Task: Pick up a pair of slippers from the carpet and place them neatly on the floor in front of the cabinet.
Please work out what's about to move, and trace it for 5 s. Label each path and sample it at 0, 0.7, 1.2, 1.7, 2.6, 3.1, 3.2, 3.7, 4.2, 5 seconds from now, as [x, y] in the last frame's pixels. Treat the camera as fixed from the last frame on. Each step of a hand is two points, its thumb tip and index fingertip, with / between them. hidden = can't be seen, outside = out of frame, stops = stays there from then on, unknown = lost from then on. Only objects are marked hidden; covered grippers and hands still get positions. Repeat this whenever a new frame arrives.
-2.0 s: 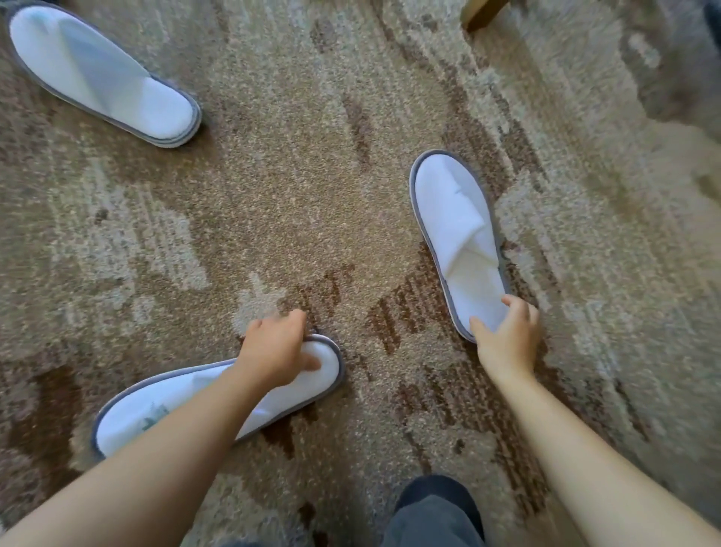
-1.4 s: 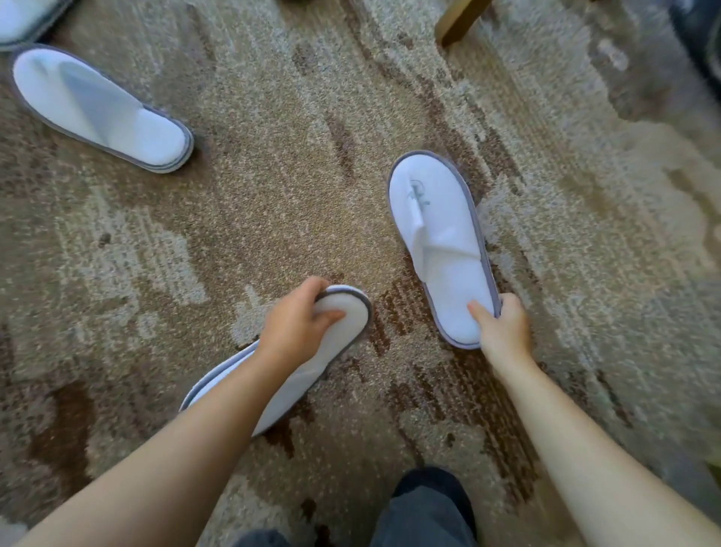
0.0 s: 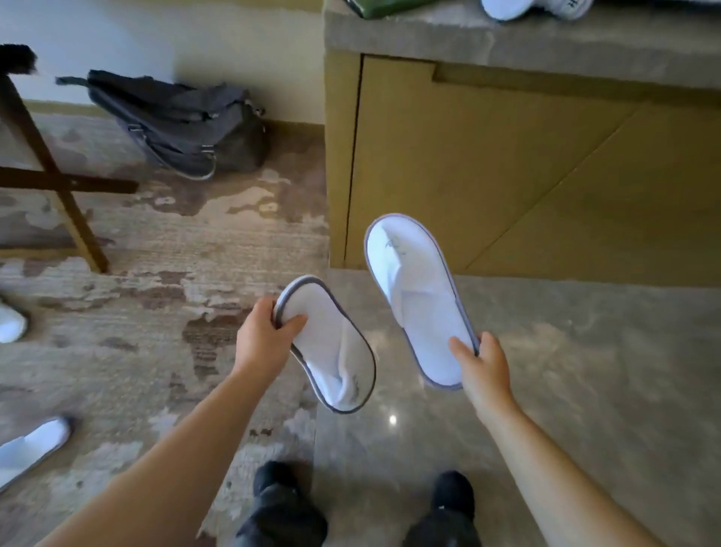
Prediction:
white slipper with grey trim: [326, 344] [489, 329] [441, 320] [435, 328] [425, 316] [432, 314] [431, 314] [429, 314] [429, 314] [466, 312]
white slipper with grey trim: [420, 300] [552, 327] [499, 322] [486, 321] [482, 318] [482, 315] [478, 315] [468, 313] [468, 314] [500, 309]
left hand: [299, 311]/[287, 318] [460, 317]/[461, 319] [421, 324]/[408, 314] [418, 345]/[401, 333] [435, 333]/[410, 319] [442, 355]/[439, 324] [440, 355]/[440, 326] [439, 356]/[439, 331] [432, 361]/[435, 341] [472, 332]/[463, 324]
right hand: [451, 338]/[462, 348] [567, 353]/[572, 357] [506, 341]/[509, 344] [488, 344]/[501, 343] [472, 342]/[493, 328] [469, 342]/[489, 325] [466, 343]/[486, 326] [456, 341]/[474, 324] [455, 340]/[475, 325] [504, 324]/[502, 327]

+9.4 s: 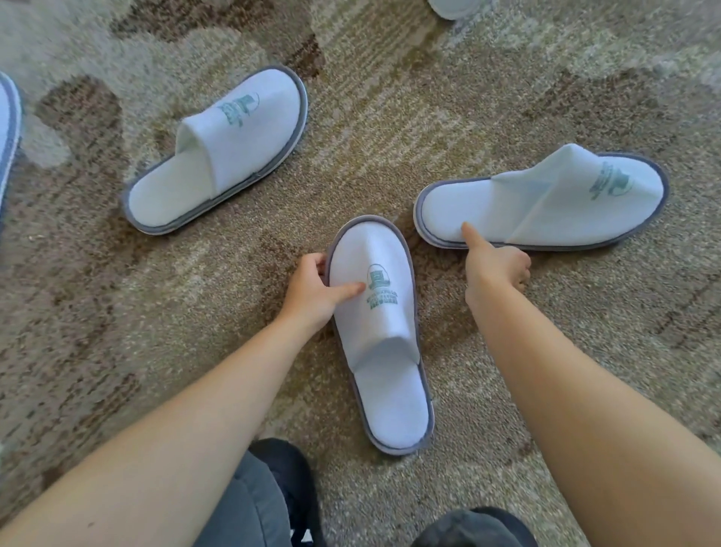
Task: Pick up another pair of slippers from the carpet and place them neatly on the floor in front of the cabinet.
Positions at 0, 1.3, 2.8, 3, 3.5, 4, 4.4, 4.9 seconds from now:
white slipper with grey trim: [380, 334] [353, 309] hidden hidden hidden hidden hidden hidden
white slipper with grey trim: [541, 202] [472, 159] hidden hidden hidden hidden hidden hidden
left hand: [362, 282]/[331, 256] [326, 256]/[312, 246] unknown
right hand: [463, 222]/[504, 257] [459, 241]/[489, 227] unknown

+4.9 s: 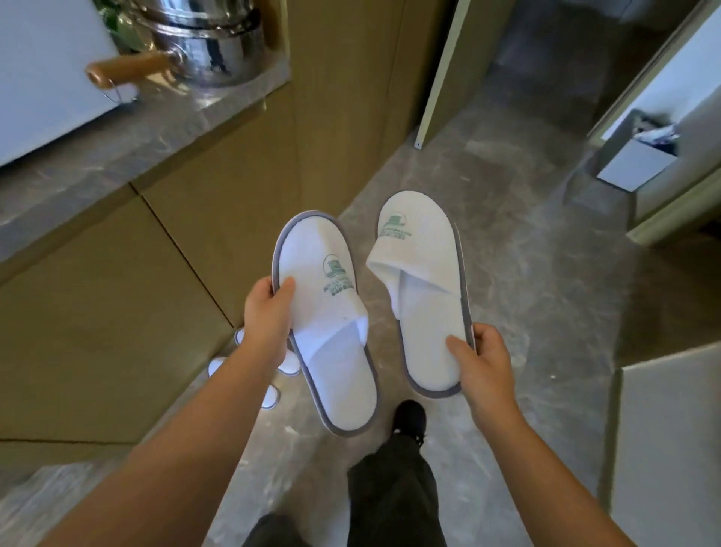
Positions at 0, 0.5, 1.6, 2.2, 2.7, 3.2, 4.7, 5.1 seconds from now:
white slipper with grey trim: [326, 321] [340, 237] [316, 302] [313, 302] [298, 314] stops
white slipper with grey trim: [422, 293] [382, 208] [329, 273] [330, 273] [330, 273] [330, 273] [327, 273] [323, 282]
left hand: [288, 278]/[292, 287] [304, 227]/[311, 230] [296, 301]/[299, 301] [289, 301]/[291, 301] [299, 342]/[282, 340] [307, 350]/[284, 343] [327, 326]/[306, 316] [326, 329]/[306, 315]
right hand: [448, 334]/[455, 326] [407, 220]/[410, 217] [343, 283]/[344, 282] [324, 303]/[323, 301] [308, 315]/[308, 312] [309, 341]/[302, 315] [336, 298]/[338, 276] [336, 302]/[336, 282]

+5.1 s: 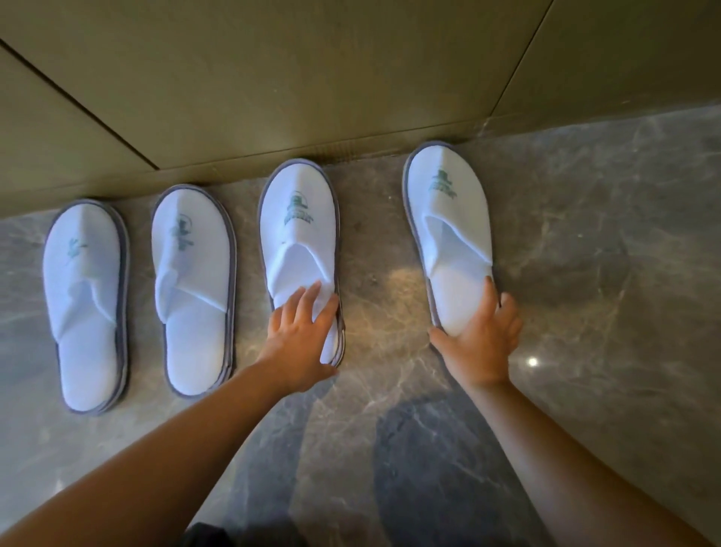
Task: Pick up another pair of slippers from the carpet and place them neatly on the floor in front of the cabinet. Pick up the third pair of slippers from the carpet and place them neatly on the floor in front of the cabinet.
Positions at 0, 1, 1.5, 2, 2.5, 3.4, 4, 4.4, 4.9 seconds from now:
white slipper with grey trim: [451, 246] [418, 254] [413, 254] [350, 200] [350, 200] hidden hidden hidden hidden
left hand: [342, 365]/[334, 287] [345, 364]/[334, 286] [347, 362]/[334, 287] [156, 366]/[190, 297] unknown
right hand: [431, 327]/[485, 278] [394, 331]/[446, 284] [387, 330]/[443, 282] [365, 310]/[374, 278] unknown

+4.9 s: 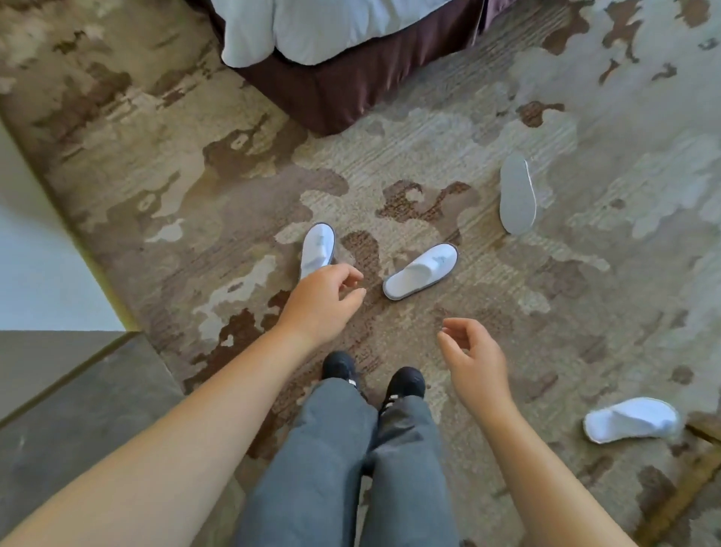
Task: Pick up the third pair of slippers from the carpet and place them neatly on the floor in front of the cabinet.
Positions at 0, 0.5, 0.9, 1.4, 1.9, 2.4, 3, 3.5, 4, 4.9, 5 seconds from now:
white slipper with grey trim: [317, 254] [317, 254] [316, 260] [326, 258] [356, 253] [385, 248] [625, 133] outside hidden hidden hidden
white slipper with grey trim: [420, 271] [420, 271] [422, 266] [411, 254] [414, 256] [431, 252] outside outside hidden hidden hidden
left hand: [361, 283]/[362, 273] [340, 278]/[334, 271] [327, 286]/[313, 271] [340, 284]/[315, 266] [363, 284]/[337, 261] [371, 265]/[367, 267] [605, 135]/[593, 137] outside unknown
right hand: [439, 330]/[436, 319] [394, 283]/[408, 275] [383, 289]/[390, 276] [386, 288]/[400, 273] [394, 282]/[417, 272] [427, 276]/[433, 276] [720, 218]/outside outside unknown

